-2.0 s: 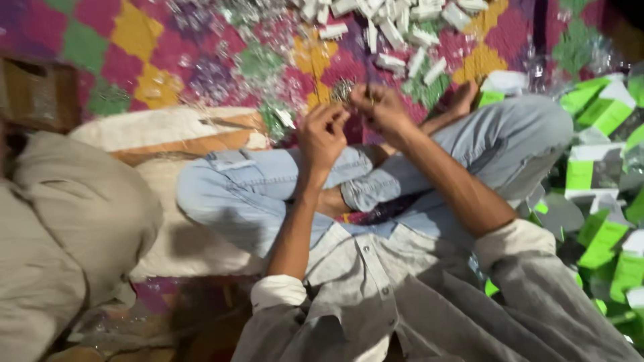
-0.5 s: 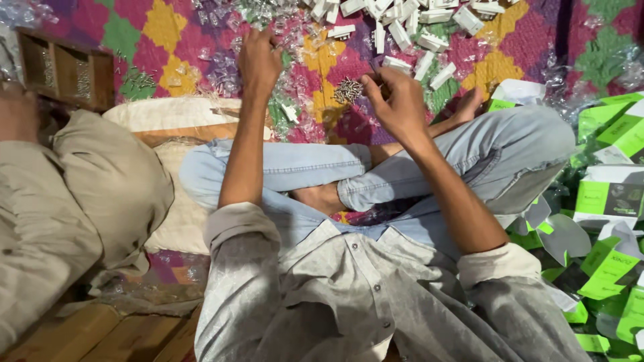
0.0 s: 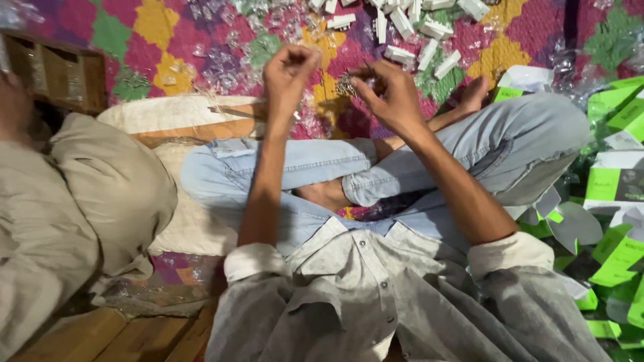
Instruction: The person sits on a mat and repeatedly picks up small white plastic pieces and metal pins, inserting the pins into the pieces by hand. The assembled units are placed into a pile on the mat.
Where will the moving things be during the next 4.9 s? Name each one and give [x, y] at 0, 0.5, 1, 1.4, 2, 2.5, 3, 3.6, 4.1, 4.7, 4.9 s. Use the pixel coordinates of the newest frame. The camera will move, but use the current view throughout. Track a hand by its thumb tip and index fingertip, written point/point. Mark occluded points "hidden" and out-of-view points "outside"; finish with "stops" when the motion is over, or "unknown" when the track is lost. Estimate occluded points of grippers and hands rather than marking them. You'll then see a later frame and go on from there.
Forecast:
small yellow-handled screwdriver: [373, 80] [381, 77] [380, 81] [361, 75] hidden hidden [381, 76] [389, 67] [378, 61] [361, 64] [360, 69]
small clear plastic piece: [308, 54] [351, 77] [354, 78] [342, 78] [348, 82] [349, 79] [350, 76] [359, 72] [349, 65] [341, 73] [343, 70]
left hand: [314, 58]/[311, 57] [345, 81]/[344, 72] [350, 79]/[351, 74] [335, 75]/[334, 69] [347, 78]/[345, 72] [345, 81]/[346, 74] [345, 81]/[343, 70] [359, 80]/[358, 76] [342, 72]/[341, 60] [333, 72]/[336, 66] [339, 69]/[340, 64]
right hand: [355, 82]/[355, 72] [359, 83]/[359, 81] [356, 76]/[358, 75] [355, 85]/[353, 66] [353, 87]/[358, 79] [385, 46]/[392, 47] [350, 82]/[354, 68] [366, 72]/[369, 75] [366, 66]/[357, 59] [355, 78]/[351, 51] [354, 82]/[351, 61]

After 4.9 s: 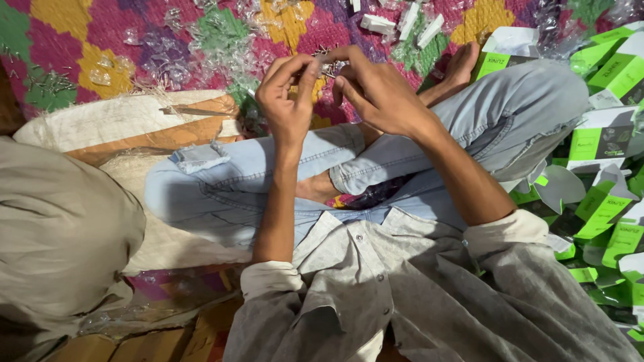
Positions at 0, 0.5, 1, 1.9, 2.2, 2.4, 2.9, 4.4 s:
small yellow-handled screwdriver: [340, 63] hidden hidden hidden hidden hidden [369, 65] [364, 61]
small clear plastic piece: [320, 64] [328, 70] [326, 69] [326, 77] [302, 64] [286, 55] [325, 63] [328, 66]
left hand: [315, 64]/[315, 57] [324, 71]/[317, 61] [309, 75]/[317, 68] [319, 79]/[324, 75] [265, 68]/[259, 65] [281, 66]/[286, 57] [316, 71]/[316, 63] [328, 69]/[325, 64]
right hand: [335, 80]/[329, 55] [339, 79]/[340, 68] [335, 79]/[342, 68] [340, 74]/[338, 72] [335, 116]/[324, 120] [432, 15]/[428, 8] [336, 70]/[335, 55] [337, 65]/[338, 58]

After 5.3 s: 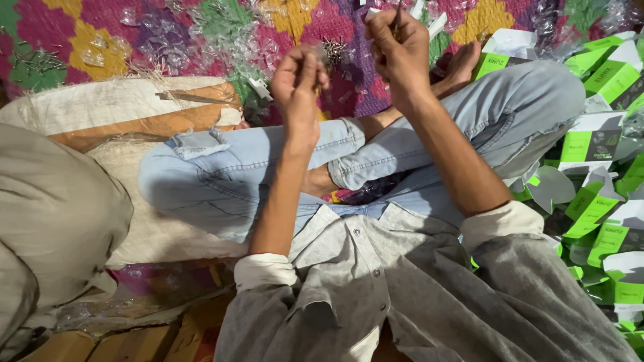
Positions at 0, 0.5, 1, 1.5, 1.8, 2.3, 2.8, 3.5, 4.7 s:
small yellow-handled screwdriver: [396, 24] [368, 33] [372, 27] [361, 32] [353, 38] [358, 60] [360, 50] hidden hidden
left hand: [312, 53]/[317, 54] [238, 40]/[234, 38] [229, 7]/outside outside outside [315, 62]/[319, 58] [333, 59]/[327, 57] [315, 55]/[313, 44] [316, 64]/[318, 58]
right hand: [371, 23]/[367, 33] [351, 33]/[354, 32] [351, 23]/[349, 26] [344, 27]/[343, 30] [337, 35]/[338, 35] [327, 62]/[326, 50] [336, 55]/[341, 53] [338, 67]/[325, 43] [338, 72]/[343, 64]

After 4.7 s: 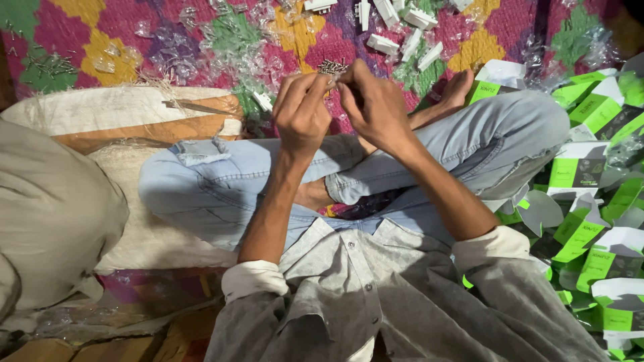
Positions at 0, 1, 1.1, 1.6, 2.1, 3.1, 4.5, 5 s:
small yellow-handled screwdriver: hidden [386, 70] [378, 76] [363, 84] hidden hidden hidden hidden
left hand: [321, 80]/[324, 74] [329, 83]/[326, 74] [327, 83]/[323, 74] [329, 84]/[325, 82] [327, 68]/[326, 68] [324, 74]/[327, 79] [334, 76]/[332, 82] [331, 84]/[333, 84]
right hand: [342, 88]/[347, 81] [357, 61]/[368, 59] [351, 73]/[349, 62] [334, 90]/[331, 80] [336, 69]/[345, 69] [324, 85]/[323, 80] [339, 85]/[335, 87] [335, 86]/[335, 89]

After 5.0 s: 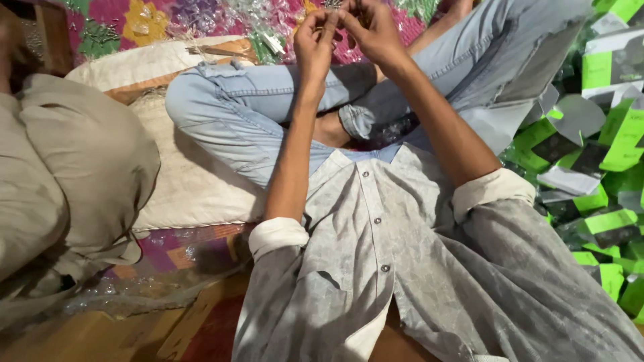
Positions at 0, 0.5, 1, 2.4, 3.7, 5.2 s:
small clear plastic piece: [336, 13] [334, 19] outside [330, 10] hidden hidden
left hand: [335, 12]/[339, 15] [334, 31]/[337, 32] outside [331, 12]/[332, 10] outside outside
right hand: [340, 14]/[340, 20] [338, 13]/[345, 2] outside [339, 7]/outside outside outside

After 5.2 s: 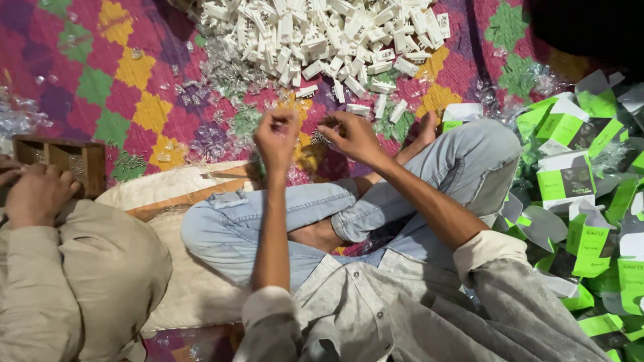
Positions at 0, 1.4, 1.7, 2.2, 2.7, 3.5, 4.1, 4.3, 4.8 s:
left hand: [294, 117]/[289, 117] [313, 133]/[306, 124] [316, 135]/[316, 130] [315, 133]/[316, 129] [315, 135]/[315, 131] [311, 136]/[310, 133] [322, 133]/[322, 132] [317, 133]/[317, 128] [308, 132]/[307, 129]
right hand: [321, 129]/[325, 121] [322, 134]/[323, 133] [326, 128]/[327, 130] [324, 130]/[324, 130] [322, 133]/[322, 135] [322, 135]/[320, 126] [326, 132]/[326, 134] [326, 128]/[323, 130] [322, 137]/[319, 126]

